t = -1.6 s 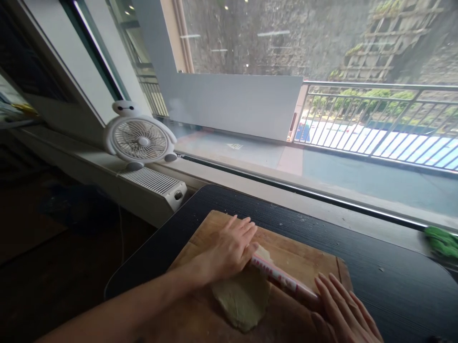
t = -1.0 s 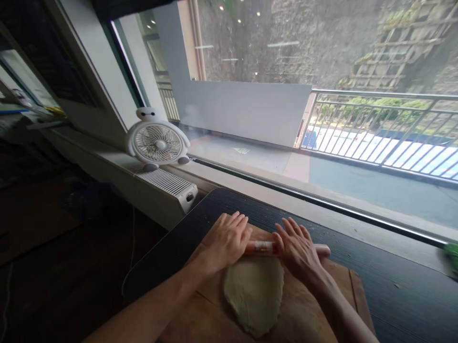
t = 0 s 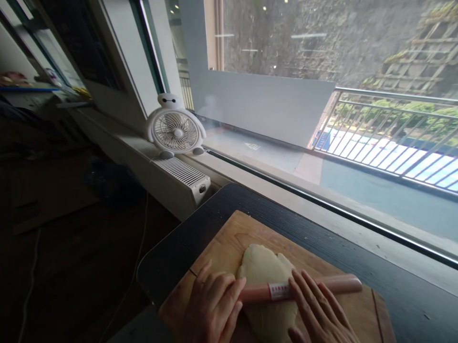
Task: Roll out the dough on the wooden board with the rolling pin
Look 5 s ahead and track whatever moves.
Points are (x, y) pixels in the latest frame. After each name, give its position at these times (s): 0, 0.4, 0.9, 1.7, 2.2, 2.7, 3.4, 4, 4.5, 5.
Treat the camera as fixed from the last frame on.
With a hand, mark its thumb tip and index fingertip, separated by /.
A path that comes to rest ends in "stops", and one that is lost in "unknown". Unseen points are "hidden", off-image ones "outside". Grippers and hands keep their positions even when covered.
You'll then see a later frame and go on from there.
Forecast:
wooden rolling pin with red and white label: (288, 291) (255, 257) (265, 272) (249, 256) (270, 283) (273, 270) (299, 293) (309, 310) (314, 305) (313, 318)
left hand: (237, 297)/(249, 276) (240, 299)/(241, 273) (218, 306)/(230, 289) (210, 291)/(219, 277) (236, 309)/(244, 293) (238, 297)/(246, 275) (255, 287)/(263, 282) (278, 252)/(279, 237) (322, 237)/(312, 233) (283, 261)/(283, 243)
right hand: (286, 320)/(290, 277) (241, 222)/(245, 213) (253, 256)/(253, 234) (227, 239)/(232, 223) (264, 280)/(270, 247) (258, 265)/(260, 242) (303, 326)/(304, 290) outside/(321, 318) outside/(340, 332) outside/(340, 342)

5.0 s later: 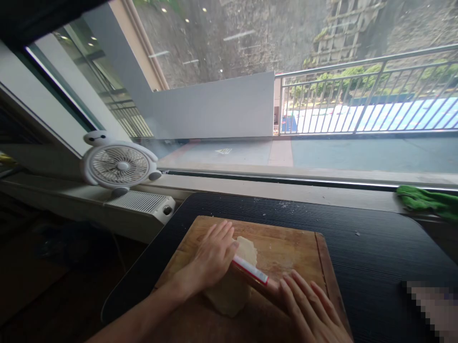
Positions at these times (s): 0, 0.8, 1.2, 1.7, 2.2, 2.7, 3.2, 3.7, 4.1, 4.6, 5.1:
wooden rolling pin with red and white label: (262, 280) (233, 268) (235, 284) (217, 268) (236, 293) (228, 280) (254, 271) (254, 319) (254, 314) (254, 290) (248, 310)
left hand: (235, 245)/(236, 230) (203, 293)/(208, 267) (208, 320)/(217, 291) (198, 310)/(202, 281) unknown
right hand: (297, 320)/(281, 287) (247, 240)/(251, 225) (244, 276)/(242, 247) (201, 242)/(211, 229) (243, 299)/(238, 259) (218, 266)/(225, 241) (263, 267)/(263, 248) (275, 322)/(273, 283) (273, 322)/(274, 286) (276, 281)/(276, 256) (272, 316)/(268, 284)

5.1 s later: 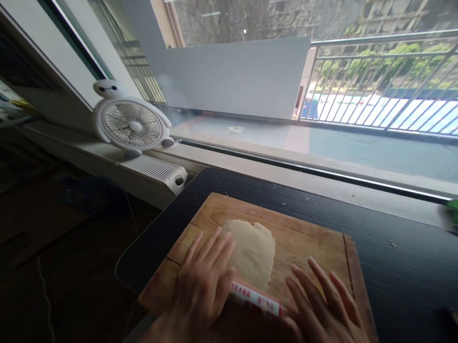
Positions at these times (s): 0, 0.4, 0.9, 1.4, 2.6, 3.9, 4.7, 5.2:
wooden rolling pin with red and white label: (266, 303) (270, 285) (269, 260) (260, 289) (251, 247) (222, 253) (223, 257) (207, 239)
left hand: (229, 272)/(238, 244) (263, 206)/(263, 201) (244, 219)/(244, 206) (226, 267)/(230, 236) (213, 245)/(219, 234) (201, 285)/(199, 263) (195, 299)/(198, 274) (185, 265)/(187, 252)
right hand: (290, 313)/(291, 281) (292, 298)/(298, 271) (294, 267)/(294, 242) (280, 317)/(278, 280) (251, 233)/(251, 217) (219, 229)/(219, 213) (222, 243)/(218, 222) (183, 208)/(192, 196)

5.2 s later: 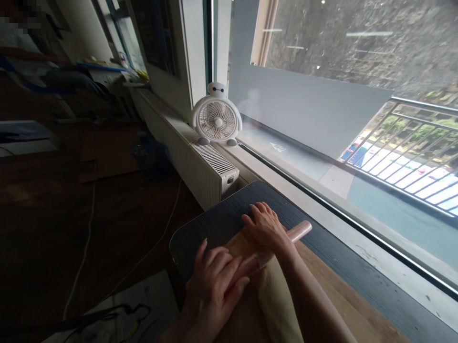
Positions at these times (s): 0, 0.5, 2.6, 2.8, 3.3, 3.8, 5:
wooden rolling pin with red and white label: (263, 258) (302, 289) (334, 329) (346, 321) (357, 335) outside (282, 244)
left hand: (245, 276)/(248, 264) (264, 276)/(274, 257) (317, 244)/(316, 234) (335, 230)/(335, 231) (276, 249)/(282, 246) (274, 257)/(282, 252) (260, 249)/(268, 238)
right hand: (246, 214)/(251, 204) (292, 294)/(306, 264) outside/(355, 342) outside/(360, 336) unknown

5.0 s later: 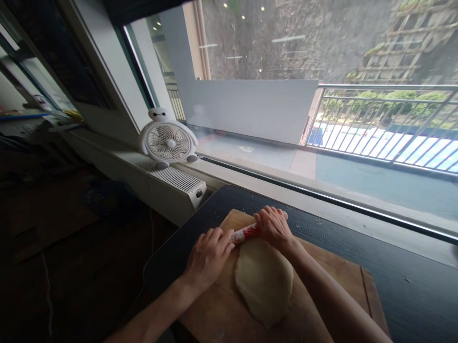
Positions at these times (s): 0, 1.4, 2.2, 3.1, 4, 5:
wooden rolling pin with red and white label: (249, 232) (265, 226) (266, 228) (266, 226) (267, 230) (268, 226)
left hand: (230, 243)/(235, 232) (245, 245)/(251, 249) (250, 247)/(258, 248) (262, 246)/(264, 247) (256, 253)/(250, 252) (266, 250)/(268, 245)
right hand: (258, 216)/(262, 223) (282, 217)/(284, 228) stops

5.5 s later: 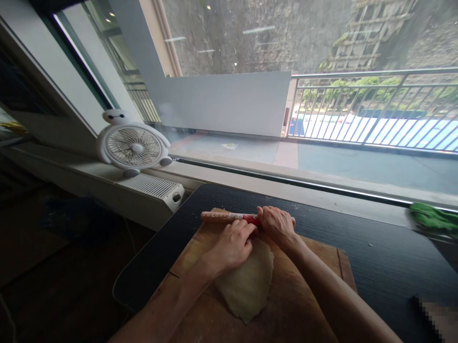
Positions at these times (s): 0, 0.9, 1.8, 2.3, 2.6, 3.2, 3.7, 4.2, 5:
wooden rolling pin with red and white label: (248, 219) (287, 231) (290, 235) (292, 235) (293, 238) stops
left hand: (249, 240)/(255, 238) (259, 245)/(262, 246) (276, 256)/(276, 260) (274, 277)/(278, 260) (266, 301)/(278, 264) (247, 308)/(265, 259) (239, 311)/(258, 265) (232, 300)/(257, 265) (247, 306)/(255, 262)
right hand: (259, 208)/(264, 218) (302, 234)/(308, 244) (304, 234)/(309, 243) (305, 235)/(310, 244) (305, 236)/(311, 245) (304, 237)/(311, 247) stops

